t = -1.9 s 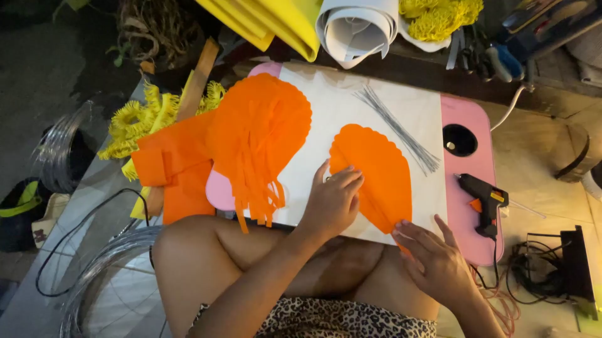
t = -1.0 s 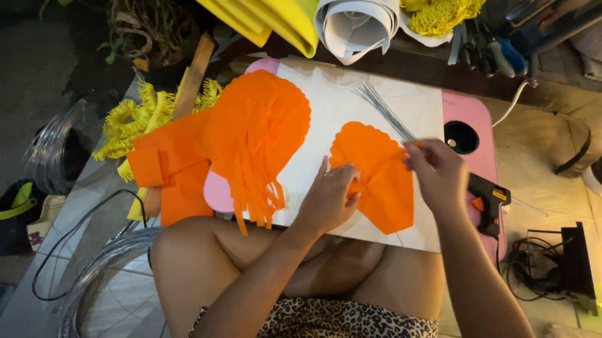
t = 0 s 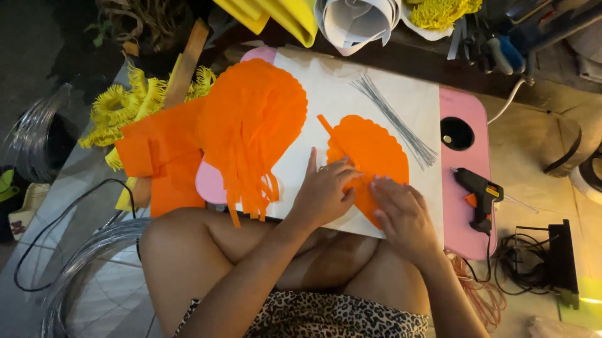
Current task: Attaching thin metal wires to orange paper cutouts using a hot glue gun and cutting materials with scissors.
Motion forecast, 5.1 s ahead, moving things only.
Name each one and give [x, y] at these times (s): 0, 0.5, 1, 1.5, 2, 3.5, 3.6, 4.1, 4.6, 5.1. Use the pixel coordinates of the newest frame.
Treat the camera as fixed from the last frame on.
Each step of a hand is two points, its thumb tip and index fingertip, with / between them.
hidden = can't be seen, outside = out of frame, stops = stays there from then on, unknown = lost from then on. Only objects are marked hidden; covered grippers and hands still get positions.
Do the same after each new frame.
black hot glue gun: [481, 191] [481, 191] [481, 191] [485, 191] [518, 183] [394, 185] [394, 185] [394, 188] [398, 189] [401, 192]
left hand: [352, 190]/[358, 175] [362, 190]/[357, 179] [377, 202]/[358, 177] [380, 204]/[363, 176] stops
right hand: [374, 211]/[372, 188] [380, 233]/[378, 205] [415, 252]/[410, 231] [475, 213]/[499, 218] [516, 212]/[514, 202] [392, 195]/[406, 198] [392, 196]/[405, 200] [391, 199]/[406, 202] [400, 202]/[408, 193] [402, 207]/[414, 194]

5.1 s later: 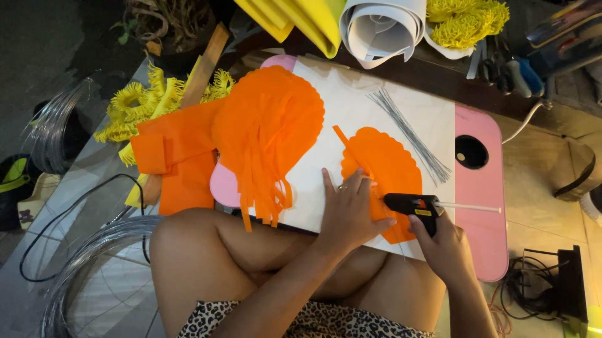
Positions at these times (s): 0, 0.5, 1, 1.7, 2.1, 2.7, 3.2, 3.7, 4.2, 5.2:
black hot glue gun: [416, 206] [415, 209] [420, 212] [421, 217] [425, 220] [425, 223] [425, 224] [426, 227] [425, 227] [497, 210]
left hand: [391, 221]/[371, 185] [394, 222]/[372, 187] [395, 225]/[372, 185] [394, 225]/[372, 185] [395, 224]/[372, 184] [397, 229]/[371, 183] [399, 233]/[369, 183] stops
right hand: [414, 221]/[426, 209] [415, 225]/[425, 213] [419, 227]/[427, 219] [418, 232]/[429, 221] [422, 235]/[430, 231] [424, 239]/[432, 238] [423, 240]/[434, 239] [425, 244]/[434, 238] [426, 246]/[441, 234] [492, 221]/[508, 240]

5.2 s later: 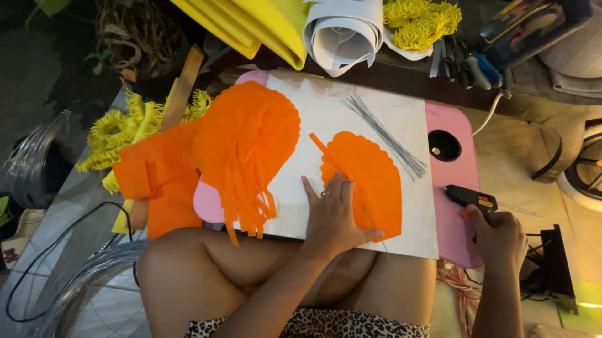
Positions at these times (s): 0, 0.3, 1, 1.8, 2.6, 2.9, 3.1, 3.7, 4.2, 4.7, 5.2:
narrow orange strip: [326, 153] [326, 153] [358, 189] [360, 216] [358, 225] [356, 221] [356, 221] [361, 214] stops
left hand: [380, 234]/[354, 186] [379, 236]/[351, 181] [378, 235]/[345, 168] [378, 233]/[342, 170] [376, 234]/[347, 171] [379, 235]/[345, 171] [378, 233]/[345, 170] [365, 220]/[346, 175] [352, 215]/[346, 177] [372, 253]/[374, 218] [356, 205]/[344, 172]
right hand: [470, 210]/[488, 227] [482, 198]/[486, 198] [359, 196]/[370, 191] [385, 233]/[378, 220] [389, 223]/[371, 216] [374, 204]/[357, 196] [379, 209]/[351, 195] [381, 236]/[365, 205] [393, 252]/[375, 223] [392, 257]/[377, 229] [400, 258]/[376, 228]

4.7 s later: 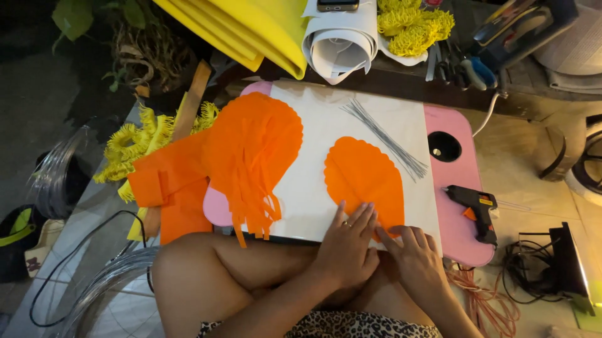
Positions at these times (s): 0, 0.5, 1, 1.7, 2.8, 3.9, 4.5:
orange scalloped petal cutout: [366, 185] [366, 185] [366, 185] [361, 180] [358, 177] [352, 169] [351, 169]
narrow orange strip: [356, 195] [356, 195] [356, 195] [356, 195] [360, 214] [347, 180] [344, 177]
left hand: [374, 250]/[375, 216] [357, 204]/[344, 173] [346, 182]/[328, 155] [372, 230]/[377, 215] [348, 207]/[349, 190] [355, 220]/[360, 207] [360, 219]/[352, 201]
right hand: [395, 255]/[379, 227] [403, 256]/[379, 227] [400, 258]/[380, 232] [397, 255]/[381, 233] [381, 252]/[389, 245] [446, 188]/[450, 182] [471, 219]/[491, 226]

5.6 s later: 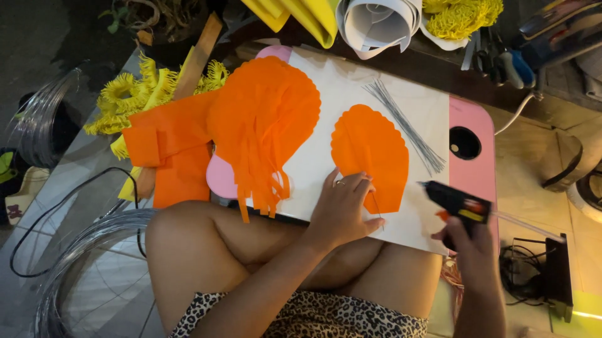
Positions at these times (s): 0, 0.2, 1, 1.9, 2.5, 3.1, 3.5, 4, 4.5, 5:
black hot glue gun: [461, 206] [427, 205] [406, 204] [411, 208] [413, 213] [415, 219] [415, 219] [417, 222] [417, 222] [477, 210]
right hand: [454, 222]/[445, 219] [424, 221]/[424, 211] [403, 216]/[419, 214] [409, 220]/[423, 222] [411, 226]/[424, 224] [411, 232]/[431, 220] [412, 235]/[429, 227] [415, 236]/[430, 236] [415, 235]/[438, 241] [472, 225]/[495, 231]

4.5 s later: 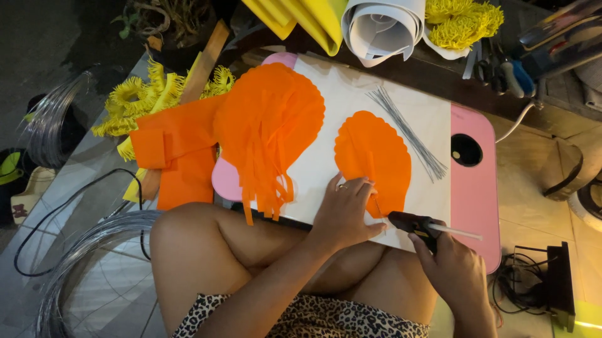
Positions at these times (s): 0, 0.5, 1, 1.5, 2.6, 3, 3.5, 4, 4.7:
black hot glue gun: [419, 226] [478, 215] [496, 221] stops
narrow orange strip: [372, 169] [372, 169] [367, 168] [365, 167] [379, 206] stops
left hand: [383, 226]/[370, 185] [381, 226]/[371, 189] [370, 203]/[370, 183] [369, 204]/[371, 191] [364, 204]/[370, 189] [366, 202]/[370, 189] [364, 203]/[373, 192] [366, 203]/[371, 191] [379, 209]/[370, 187]
right hand: [416, 239]/[439, 246] [472, 230]/[495, 236] [489, 228]/[503, 250] [434, 210]/[437, 207] [393, 229]/[391, 219] [395, 233]/[390, 224] [385, 228]/[380, 209] [378, 235]/[382, 208] [380, 245]/[382, 217]

